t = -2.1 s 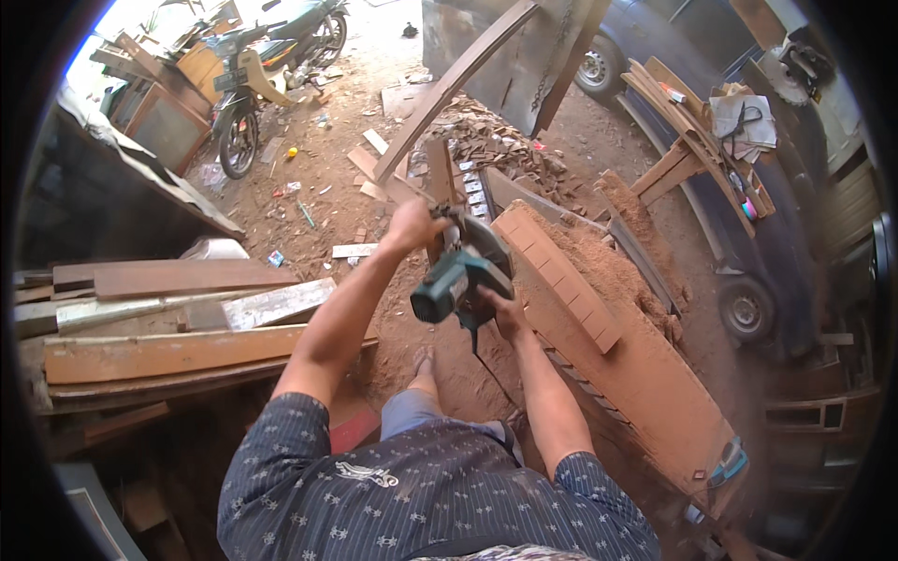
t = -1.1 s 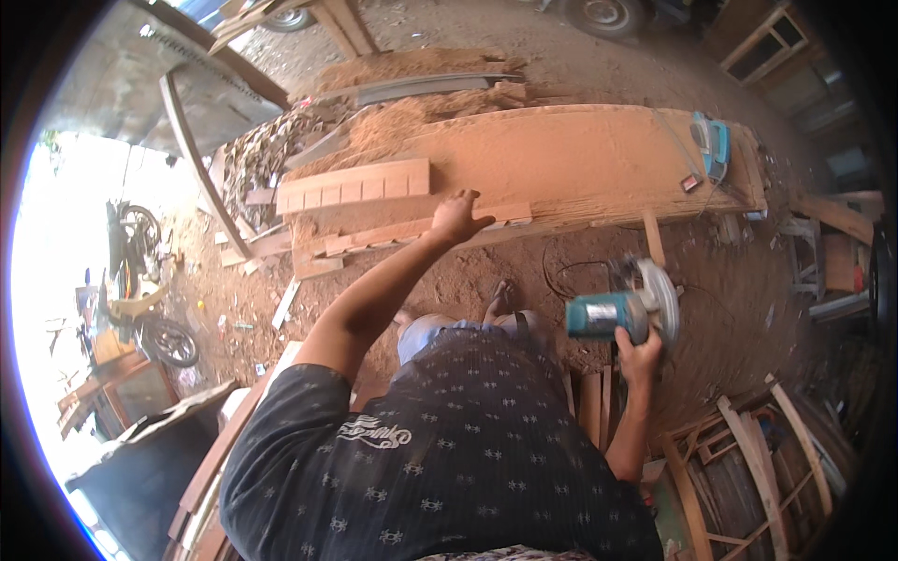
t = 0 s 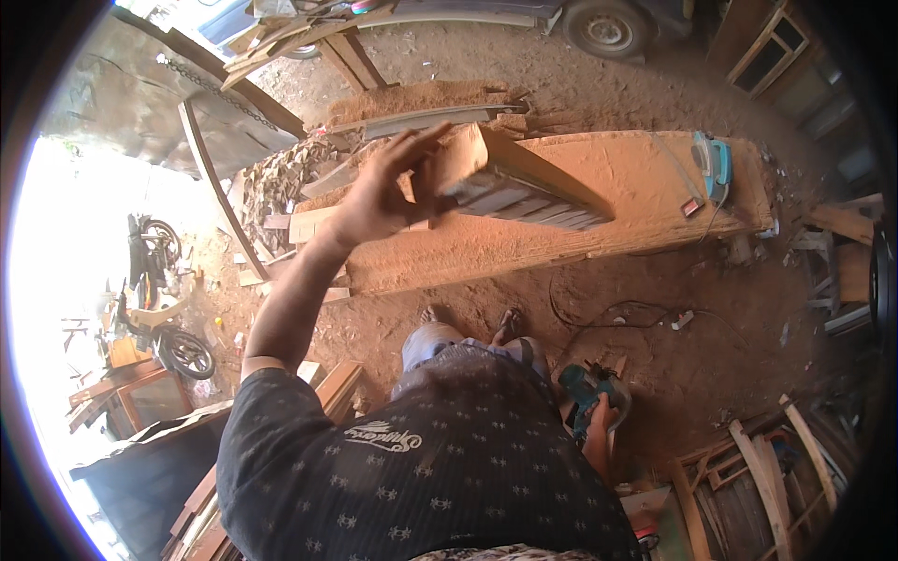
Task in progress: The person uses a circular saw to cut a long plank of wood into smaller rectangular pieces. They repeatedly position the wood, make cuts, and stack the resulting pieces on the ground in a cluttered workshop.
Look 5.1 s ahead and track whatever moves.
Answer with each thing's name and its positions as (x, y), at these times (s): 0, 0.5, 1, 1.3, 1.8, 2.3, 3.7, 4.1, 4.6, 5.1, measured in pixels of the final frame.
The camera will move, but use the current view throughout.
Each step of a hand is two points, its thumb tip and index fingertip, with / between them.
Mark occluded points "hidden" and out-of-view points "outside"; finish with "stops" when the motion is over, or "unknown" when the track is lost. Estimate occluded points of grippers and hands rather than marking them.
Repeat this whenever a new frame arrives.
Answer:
teal circular saw: (592, 397) (605, 397) (605, 386) (613, 340) (593, 259) (576, 242) (537, 241) (524, 247) (511, 253) (494, 259)
long brown grooved plank: (512, 182) (539, 234) (475, 267) (477, 264) (453, 255) (418, 262) stops
left hand: (452, 209)/(452, 121) (425, 254)/(430, 232) (361, 282)/(360, 267) (359, 290)/(353, 271) (380, 288)/(368, 256) (537, 241)/(531, 250) (503, 254)/(497, 256) (491, 258)/(488, 262) (476, 265)/(475, 268) (462, 271)/(461, 274)
right hand: (603, 394)/(609, 402) (607, 402)/(613, 410) (627, 375)/(624, 391) (634, 334)/(633, 349) (613, 267)/(615, 261) (592, 252)/(593, 241) (558, 252)/(555, 240) (544, 256)/(541, 245) (526, 263)/(522, 251) (508, 267)/(505, 256)

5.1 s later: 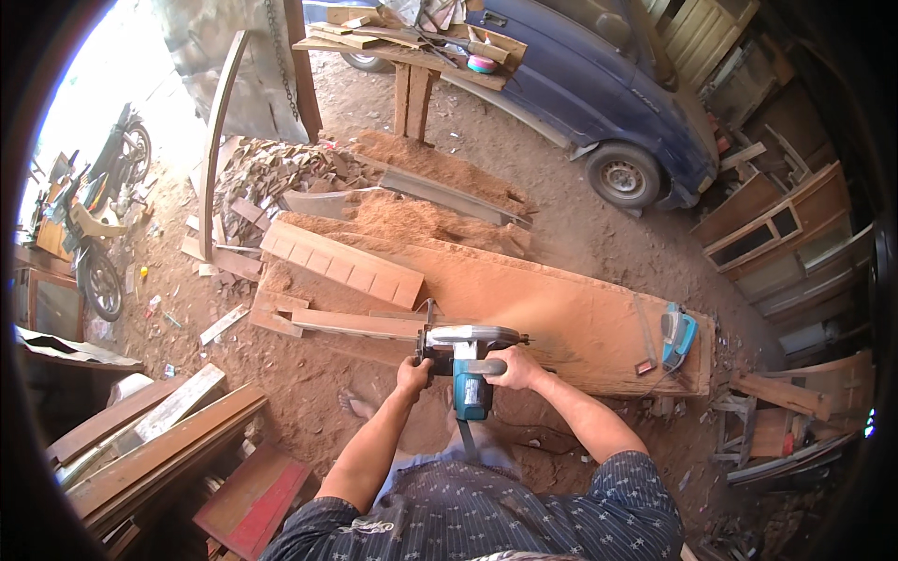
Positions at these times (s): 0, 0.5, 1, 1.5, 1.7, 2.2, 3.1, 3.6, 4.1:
teal circular saw: (470, 363) (440, 362) (406, 359) (377, 355) (364, 353) (330, 347) (284, 338) (272, 339) (261, 337)
left hand: (430, 360)/(426, 362) (412, 359)/(408, 360) (392, 358)/(389, 359) (370, 357)/(368, 358) (361, 356)/(359, 356) (336, 353)/(336, 354) (298, 348)/(300, 349) (282, 344)/(284, 344) (266, 341)/(271, 343)
right hand: (489, 378)/(487, 367) (466, 379)/(467, 370) (441, 378)/(441, 369) (412, 376)/(414, 367) (400, 375)/(403, 366) (369, 371)/(373, 361) (320, 368)/(329, 358) (300, 368)/(308, 353) (288, 366)/(294, 350)

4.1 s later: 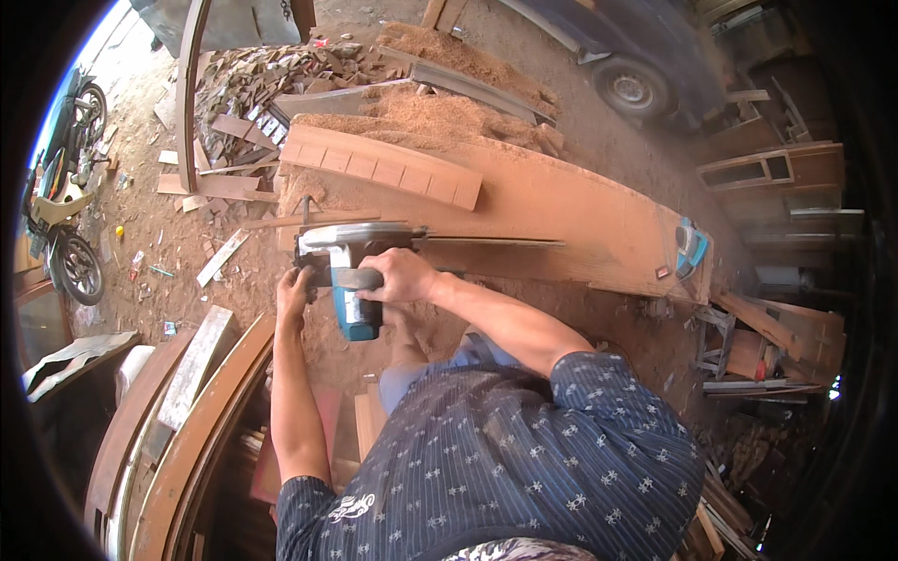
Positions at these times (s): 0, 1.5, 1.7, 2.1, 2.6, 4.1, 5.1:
teal circular saw: (354, 271) (638, 228) (642, 232) (667, 250) stops
long brown grooved plank: (442, 233) (442, 233) (442, 233) (442, 233) (442, 233) (402, 230) (383, 144)
thin notched wood offcut: hidden (430, 239) (437, 240) (448, 244) (448, 270) (234, 152) (234, 152)
left hand: (310, 268)/(313, 268) (438, 244)/(430, 256) (430, 235)/(432, 249) (437, 233)/(432, 249) (437, 289)/(424, 294) (428, 356)/(429, 339) (489, 223)/(481, 220)
right hand: (366, 295)/(367, 274) (587, 248)/(589, 239) (583, 250)/(586, 238) (549, 243)/(543, 228) (514, 268)/(504, 247) (473, 250)/(460, 208) (425, 164)/(425, 165)

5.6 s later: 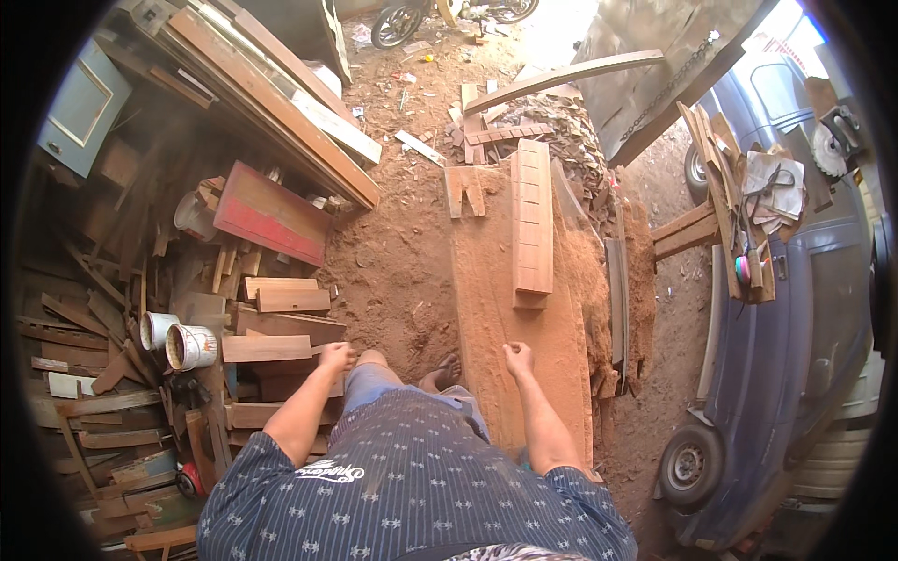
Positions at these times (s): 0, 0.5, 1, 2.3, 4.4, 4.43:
left hand: (348, 346)/(350, 347) (302, 377)/(308, 385) (258, 416)/(259, 420) (272, 432)/(258, 428) (273, 463)/(259, 456) (273, 465)/(258, 454)
right hand: (501, 344)/(510, 344) (467, 351)/(471, 351) (460, 421)/(469, 415) (397, 403)/(411, 395) (322, 403)/(335, 405) (313, 408)/(327, 412)

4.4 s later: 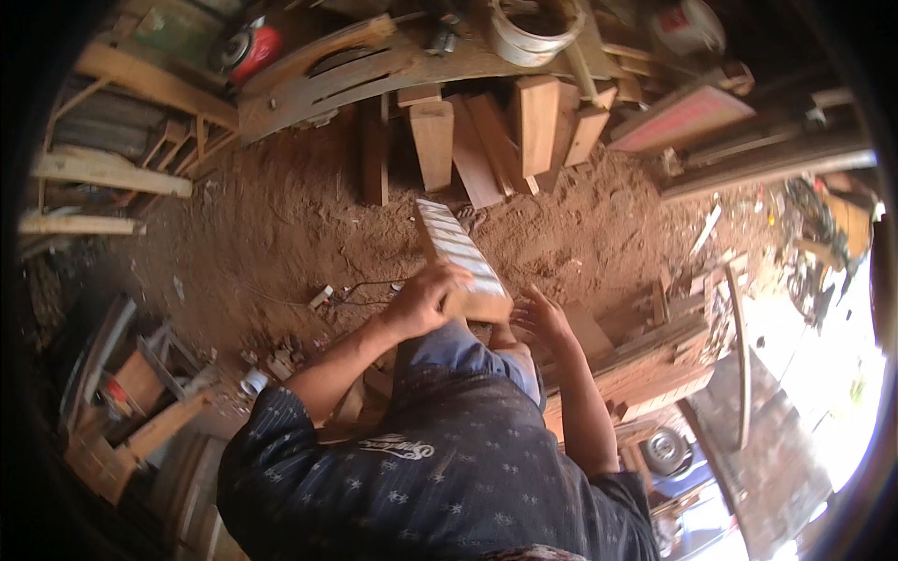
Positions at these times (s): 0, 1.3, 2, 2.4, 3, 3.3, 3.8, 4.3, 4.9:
teal circular saw: hidden (484, 445) (484, 445) (484, 445) (484, 445) (484, 445) (482, 452) (514, 504) (515, 472)
white-painted notched plank: (462, 259) (643, 386) (643, 396) (611, 361) (615, 351) (612, 360) stops
left hand: (458, 307)/(466, 282) (659, 431)/(655, 411) (659, 423)/(651, 419) (605, 343)/(597, 310) (600, 324)/(589, 298) (607, 323)/(598, 295) (591, 364)/(590, 344) (548, 469)/(540, 450) (534, 448)/(536, 427)
right hand: (530, 293)/(518, 295) (636, 439)/(638, 416) (610, 459)/(622, 456) (566, 400)/(577, 407) (578, 396)/(587, 403) (565, 423)/(563, 421) (496, 425)/(489, 424) (509, 517)/(503, 508) (498, 484)/(500, 478)

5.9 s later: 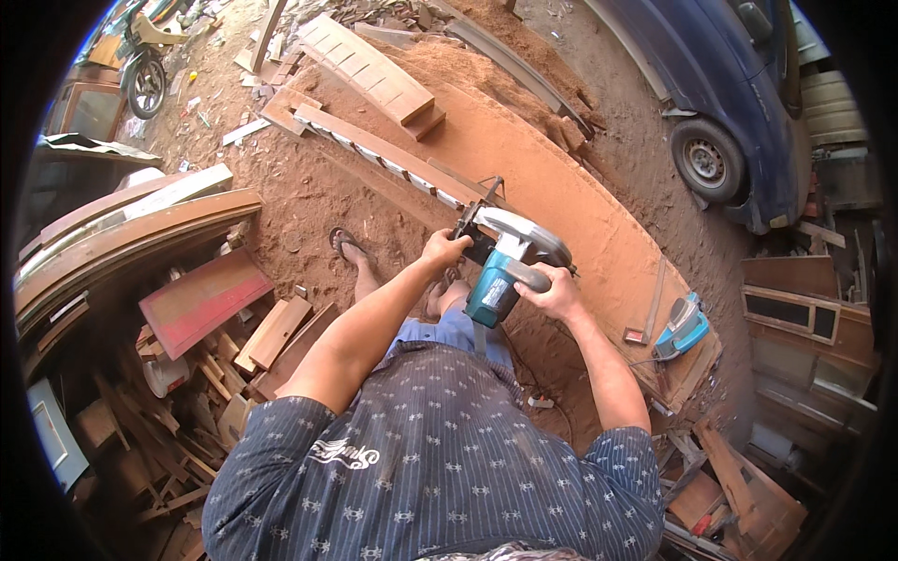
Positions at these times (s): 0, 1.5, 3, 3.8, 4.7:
teal circular saw: (508, 262) (447, 227) (395, 209) (379, 210) (379, 210)
left hand: (471, 241)/(464, 241) (437, 222)/(432, 223) (401, 205)/(396, 201) (195, 348)/(233, 343) (205, 344)/(223, 344)
right hand: (519, 287)/(526, 275) (480, 263)/(485, 252) (435, 242)/(441, 228) (426, 242)/(434, 227) (427, 241)/(434, 226)

